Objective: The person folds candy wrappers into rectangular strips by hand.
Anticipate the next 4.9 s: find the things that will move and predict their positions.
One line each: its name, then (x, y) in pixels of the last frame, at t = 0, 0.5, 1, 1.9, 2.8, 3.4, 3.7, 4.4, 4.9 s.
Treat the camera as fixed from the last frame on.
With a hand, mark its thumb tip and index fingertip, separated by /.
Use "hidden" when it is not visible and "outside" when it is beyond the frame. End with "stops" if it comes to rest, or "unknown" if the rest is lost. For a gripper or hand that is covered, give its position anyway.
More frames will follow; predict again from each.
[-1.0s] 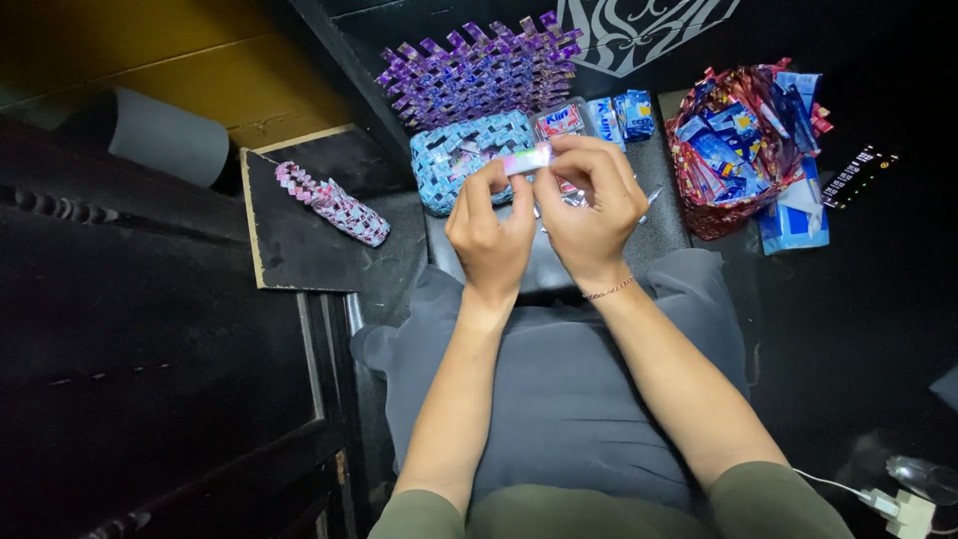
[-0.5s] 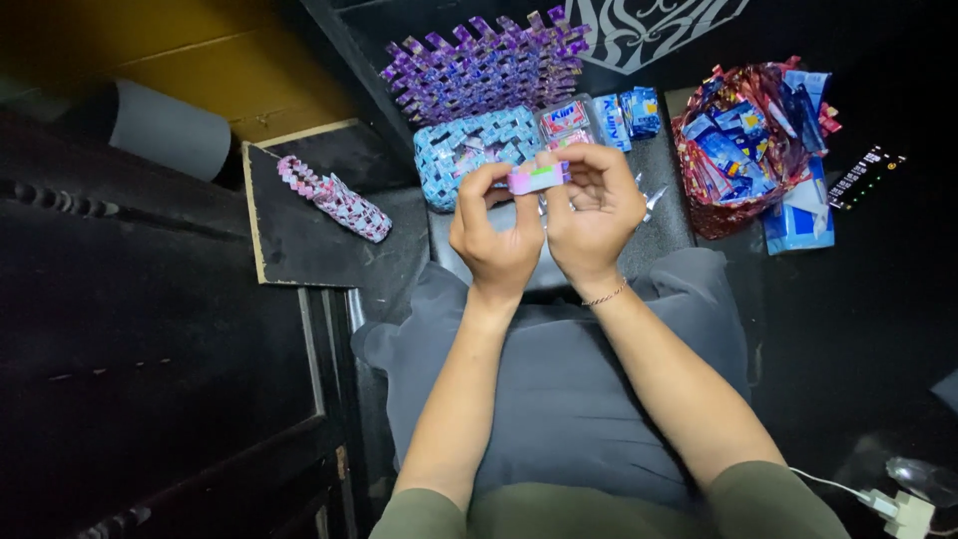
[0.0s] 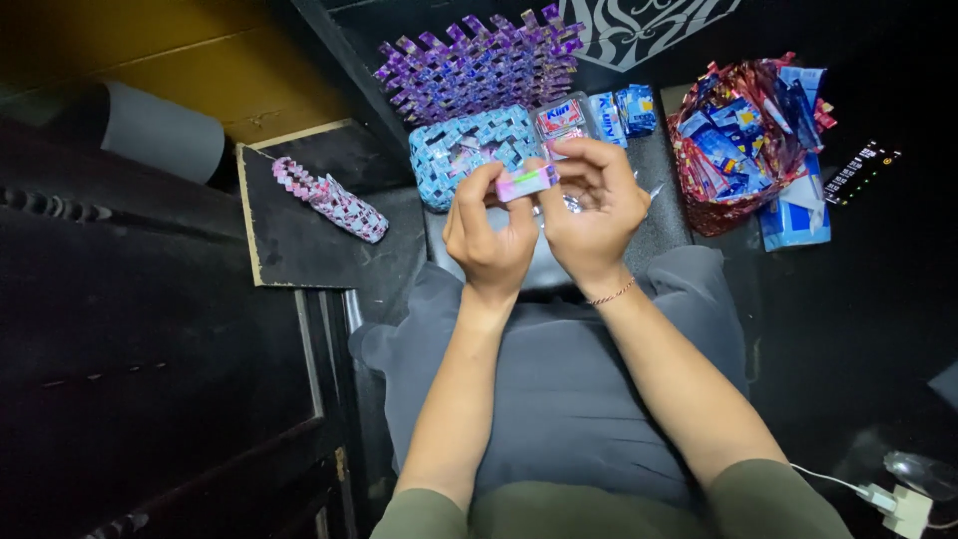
pink, green and purple candy wrapper: (527, 180) (559, 160) (554, 152) (551, 152) (542, 158) (548, 160) (547, 157) (537, 152) (563, 151)
left hand: (497, 174)/(496, 167) (552, 187)/(531, 164) (543, 170)/(539, 156) (544, 176)/(527, 160) (536, 173)/(534, 166) (542, 177)/(541, 180) (538, 177)/(537, 184) (524, 173)/(519, 193) (491, 158)/(512, 189)
right hand: (543, 155)/(562, 144) (568, 130)/(585, 127) (561, 135)/(585, 142) (567, 141)/(573, 118) (539, 154)/(548, 159) (553, 136)/(559, 143) (563, 125)/(557, 135) (588, 123)/(578, 115) (582, 115)/(572, 135)

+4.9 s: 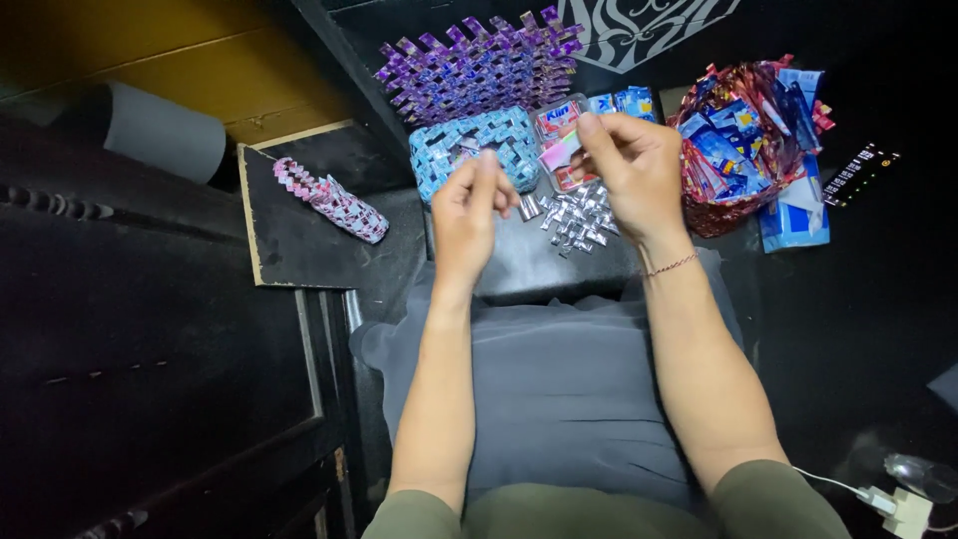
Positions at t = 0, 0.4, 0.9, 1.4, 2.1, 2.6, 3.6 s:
pink, green and purple candy wrapper: (561, 150) (539, 161) (534, 150) (549, 161) (545, 182) (538, 182) hidden
left hand: (489, 157)/(511, 189) (532, 171)/(534, 176) (527, 166)/(533, 172) (548, 183)/(536, 160) (551, 209)/(557, 201) (544, 204)/(547, 204) (431, 156)/(430, 149)
right hand: (580, 114)/(569, 134) (540, 136)/(538, 164) (545, 142)/(548, 144) (552, 131)/(558, 142) (537, 157)/(543, 162) (536, 165)/(538, 159) (508, 151)/(491, 147)

